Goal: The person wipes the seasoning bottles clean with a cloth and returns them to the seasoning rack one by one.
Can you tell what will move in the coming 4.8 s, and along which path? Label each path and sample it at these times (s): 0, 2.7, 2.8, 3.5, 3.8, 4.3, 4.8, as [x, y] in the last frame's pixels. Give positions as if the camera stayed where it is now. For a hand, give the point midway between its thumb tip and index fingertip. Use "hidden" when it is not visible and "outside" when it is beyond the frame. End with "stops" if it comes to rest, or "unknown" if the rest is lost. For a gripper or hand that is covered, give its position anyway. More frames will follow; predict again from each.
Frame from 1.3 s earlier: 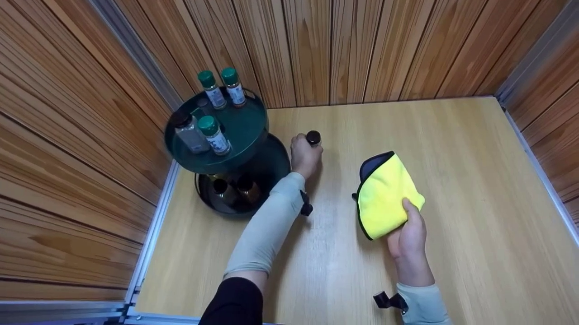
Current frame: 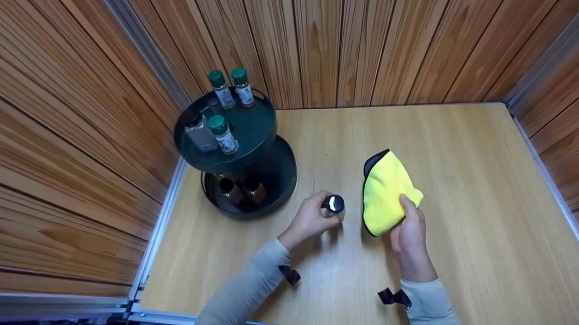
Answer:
yellow cloth with black trim: [388, 193] [334, 217] [336, 215] [337, 217] [352, 210] [358, 204] [357, 203]
left hand: [343, 209] [344, 221] [345, 219] unknown
right hand: [404, 193] [347, 229] [352, 225] [353, 226] [365, 220] [370, 204] [370, 201]

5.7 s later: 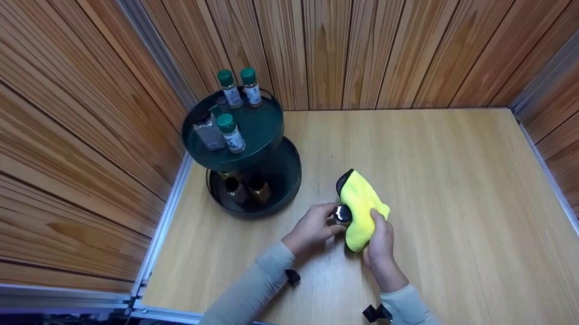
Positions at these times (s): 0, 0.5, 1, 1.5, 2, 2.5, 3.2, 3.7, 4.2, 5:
yellow cloth with black trim: [361, 209] [362, 205] [370, 206] [375, 205] [369, 201] [361, 208] [362, 203] [361, 208] [360, 210] [370, 202]
right hand: [373, 209] [377, 203] [390, 203] [393, 202] [386, 198] [373, 206] [373, 203] [371, 205] [371, 208] [387, 199]

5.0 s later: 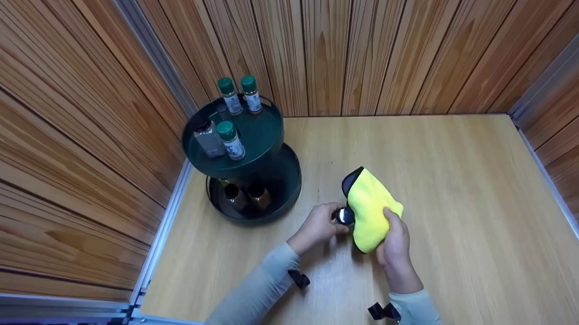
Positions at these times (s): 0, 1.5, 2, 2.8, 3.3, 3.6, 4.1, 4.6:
yellow cloth with black trim: [371, 209] [360, 204] [359, 210] [360, 203] [361, 209] [366, 205] [377, 202] [376, 202]
right hand: [388, 206] [373, 204] [369, 207] [374, 204] [372, 208] [383, 201] [397, 199] [395, 199]

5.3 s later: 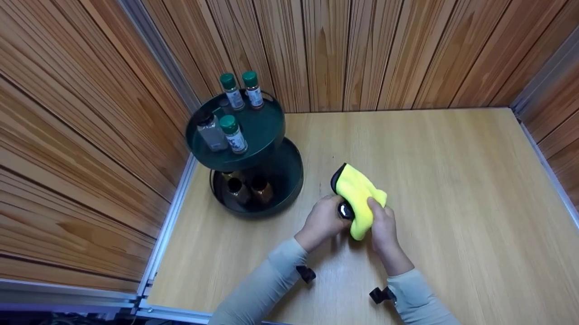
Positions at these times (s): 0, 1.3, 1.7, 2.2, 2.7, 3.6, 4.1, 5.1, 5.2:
black-capped glass seasoning bottle: [346, 211] [346, 212] [346, 213] [347, 210] [342, 201] [349, 198] [352, 207] [348, 201] [349, 200]
yellow cloth with black trim: [359, 198] [361, 200] [363, 207] [376, 208] [372, 209] [369, 215] [373, 208] [368, 205] [368, 207]
left hand: [354, 215] [353, 216] [354, 216] [356, 213] [357, 203] [355, 197] [361, 205] [358, 201] [356, 199]
right hand: [370, 201] [373, 203] [373, 209] [387, 207] [382, 211] [388, 208] [386, 204] [380, 200] [380, 202]

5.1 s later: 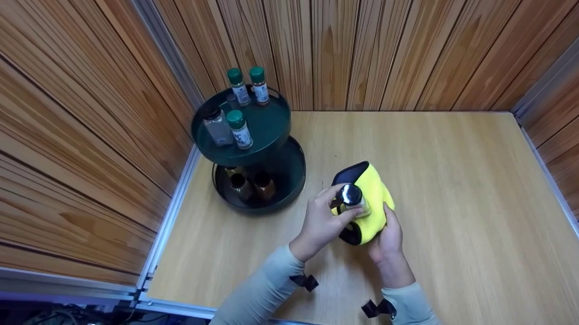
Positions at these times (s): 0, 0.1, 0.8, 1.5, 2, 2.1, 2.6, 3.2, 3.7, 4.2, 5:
black-capped glass seasoning bottle: [353, 200] [353, 198] [332, 190] [309, 177] [302, 170] [300, 168] [295, 161] [288, 160] stops
left hand: [362, 200] [361, 197] [342, 189] [317, 176] [308, 165] [307, 163] [299, 157] [293, 159] [292, 161] [292, 164] [294, 166]
right hand: [383, 199] [383, 201] [393, 203] [392, 204] [395, 204] stops

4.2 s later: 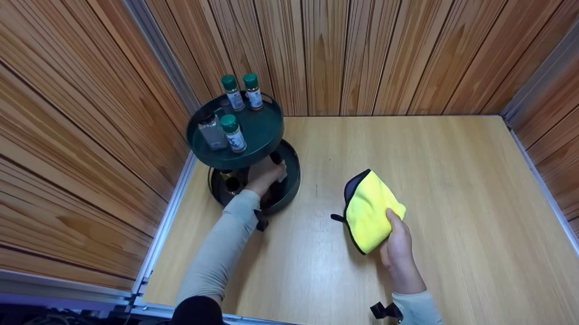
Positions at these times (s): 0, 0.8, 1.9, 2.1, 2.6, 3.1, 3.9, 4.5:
yellow cloth with black trim: [371, 210] [371, 210] [384, 208] [392, 206] [411, 192] [414, 187] [370, 205] [366, 207]
left hand: [286, 168] [288, 169] [287, 162] [284, 157] [287, 154] [294, 163] [308, 176] [310, 183]
right hand: [389, 206] [390, 206] [402, 206] [407, 205] [422, 193] [422, 188] [370, 211] [361, 214]

